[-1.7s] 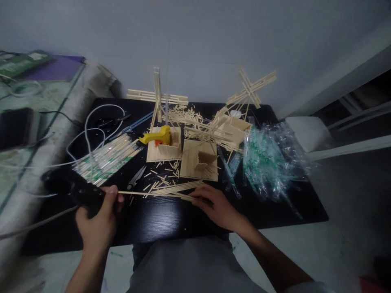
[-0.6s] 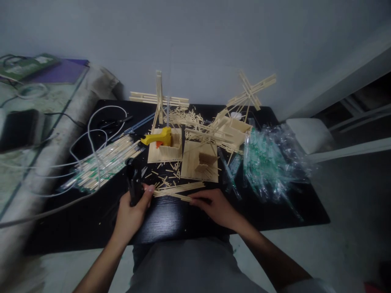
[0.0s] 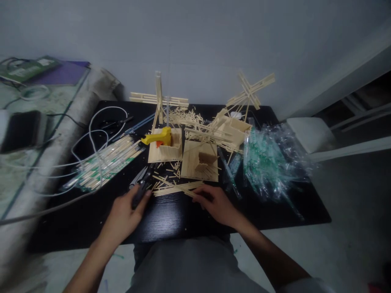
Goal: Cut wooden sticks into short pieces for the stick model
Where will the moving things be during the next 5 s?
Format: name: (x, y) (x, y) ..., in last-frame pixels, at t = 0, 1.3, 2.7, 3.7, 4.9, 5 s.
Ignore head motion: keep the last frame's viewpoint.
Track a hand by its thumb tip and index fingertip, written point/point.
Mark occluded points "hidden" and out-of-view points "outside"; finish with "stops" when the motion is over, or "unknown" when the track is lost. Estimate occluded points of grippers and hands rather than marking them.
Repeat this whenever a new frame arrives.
black hand cutter: (143, 186) (149, 186) (173, 196) (172, 199) stops
long wooden stick: (169, 184) (172, 183) (172, 175) (171, 177) (167, 180) (167, 180)
wooden measuring stick: (191, 194) (193, 193) (187, 183) (186, 185) (210, 199) (210, 199)
left hand: (148, 190)/(144, 195) (152, 195)/(150, 200) (168, 206)/(176, 186) (166, 206)/(175, 189) (165, 207)/(172, 186) (166, 207)/(172, 187)
right hand: (194, 195)/(193, 199) (195, 195)/(194, 200) (192, 189)/(192, 202) (192, 191)/(191, 203) (176, 199)/(194, 205) (175, 200)/(193, 206)

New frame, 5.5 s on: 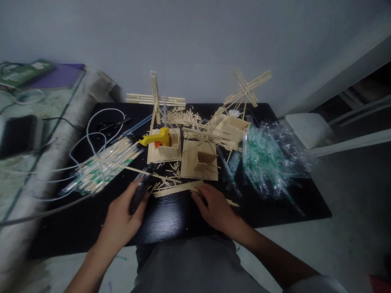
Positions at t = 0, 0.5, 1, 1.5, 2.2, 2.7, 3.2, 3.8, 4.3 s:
black hand cutter: (142, 187) (170, 201) (176, 199) (177, 198) (176, 197) (176, 198) (177, 199) stops
long wooden stick: (147, 173) (176, 187) (181, 182) (180, 181) (179, 182) (180, 182) (182, 187) (186, 195) (186, 195)
left hand: (145, 195)/(145, 184) (172, 205)/(165, 199) (170, 205)/(167, 208) (170, 204)/(166, 208) (172, 203)/(167, 212) (172, 203)/(166, 212) (172, 206)/(168, 212) (172, 210)/(171, 212) (171, 208)/(166, 216)
right hand: (193, 193)/(193, 194) (195, 194)/(189, 192) (191, 199)/(191, 198) (191, 199)/(189, 199) (189, 200)/(190, 202) (191, 198)/(190, 201) (190, 201)/(195, 207) (193, 208)/(194, 211) (191, 206)/(194, 210)

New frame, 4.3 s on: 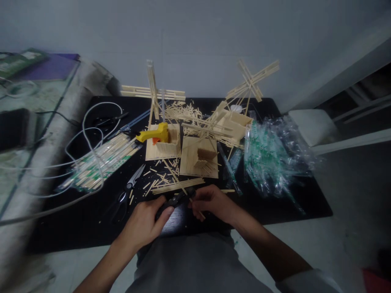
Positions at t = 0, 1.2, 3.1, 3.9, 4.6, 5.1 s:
black hand cutter: (177, 199) (156, 188) hidden (126, 188) (125, 192) (129, 189)
long wooden stick: (186, 193) (192, 212) hidden (171, 194) stops
wooden measuring stick: (209, 192) (209, 192) (209, 192) (184, 199) (186, 199) (188, 199)
short cut wooden stick: hidden (185, 186) (212, 166) (206, 167) stops
left hand: (170, 206)/(165, 213) (162, 195)/(160, 200) unknown
right hand: (190, 204)/(193, 209) (188, 221)/(183, 205) (214, 169)/(213, 169) (191, 196)/(190, 205) (189, 202)/(190, 204) (190, 202)/(190, 207)

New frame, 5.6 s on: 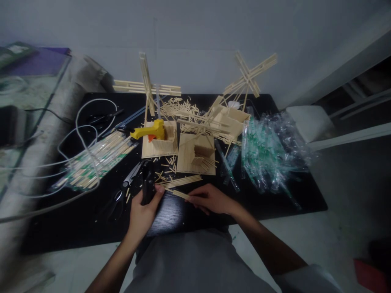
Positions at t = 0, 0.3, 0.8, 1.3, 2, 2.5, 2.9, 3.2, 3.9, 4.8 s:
black hand cutter: (148, 181) (161, 186) (158, 189) (153, 189) (154, 182) (156, 181) (157, 193) (162, 193) (169, 193) (170, 194)
long wooden stick: (174, 192) (180, 195) (181, 193) (182, 190) (182, 191) (183, 191) (189, 185) (189, 183) (183, 184) (181, 183)
wooden measuring stick: (183, 195) (184, 194) (183, 192) (183, 189) (183, 190) (184, 191) (191, 185) (191, 183) (185, 183) (183, 182)
left hand: (161, 188)/(160, 189) (169, 193)/(169, 192) (169, 196)/(170, 189) (167, 195)/(167, 185) (170, 192)/(172, 187) (170, 193)/(174, 188) (161, 200)/(163, 192) (163, 201)/(164, 185) (168, 203)/(172, 182) (165, 204)/(173, 185)
right hand: (187, 200)/(188, 207) (186, 199)/(188, 207) (186, 196)/(190, 207) (185, 192)/(183, 200) (185, 195)/(184, 202) (185, 195)/(184, 202) (190, 190)/(189, 197) (192, 188)/(191, 197) (190, 190)/(194, 202) (187, 188)/(194, 202)

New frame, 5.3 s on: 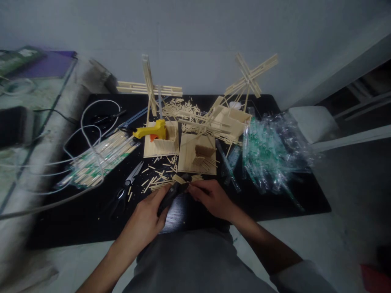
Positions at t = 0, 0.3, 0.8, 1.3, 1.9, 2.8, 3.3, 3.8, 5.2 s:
black hand cutter: (173, 192) (173, 192) (173, 193) (173, 191) (151, 191) (168, 197) (165, 192) hidden (150, 183)
long wooden stick: (182, 181) (182, 182) (183, 182) (185, 181) (162, 174) (189, 194) (191, 194) (186, 190) (178, 198)
wooden measuring stick: (184, 181) (184, 181) (185, 181) (192, 183) (206, 195) stops
left hand: (167, 204)/(174, 186) (165, 205)/(173, 189) (163, 204)/(172, 188) (166, 202)/(175, 182) (157, 191)/(154, 195) (168, 200)/(162, 207) (165, 195)/(161, 205) unknown
right hand: (188, 186)/(192, 199) (188, 187)/(194, 201) (188, 188)/(193, 201) (187, 185)/(197, 197) (188, 193)/(187, 192) (186, 198)/(185, 200) (185, 195)/(185, 203) (182, 191)/(183, 205) (186, 196)/(182, 193)

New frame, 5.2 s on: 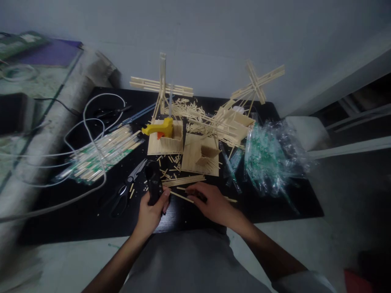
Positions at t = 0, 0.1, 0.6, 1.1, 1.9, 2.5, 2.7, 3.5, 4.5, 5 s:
black hand cutter: (153, 181) (153, 181) (152, 183) (152, 184) (151, 184) (146, 185) (145, 185) (176, 182) (177, 185) (178, 185)
long wooden stick: (181, 197) (182, 196) (182, 197) (214, 165) (211, 166) (211, 166) (211, 166) hidden hidden hidden
long wooden stick: (185, 181) (185, 181) (185, 181) (185, 181) (183, 181) (184, 180) (193, 181) (192, 177) (192, 181) (193, 180)
left hand: (169, 190)/(167, 193) (169, 190)/(167, 193) (170, 190)/(167, 194) (168, 189)/(163, 205) (169, 192)/(163, 199) (164, 192)/(161, 196) (163, 191)/(160, 196) (173, 193)/(174, 183) (169, 199)/(171, 195) (169, 197)/(171, 192)
right hand: (189, 196)/(185, 193) (191, 198)/(182, 195) (195, 206)/(183, 204) (222, 168)/(223, 168) (204, 183)/(203, 182) (213, 177)/(210, 180) (223, 169)/(224, 166) (190, 179)/(194, 177) (190, 179)/(189, 181) (189, 178)/(190, 185)

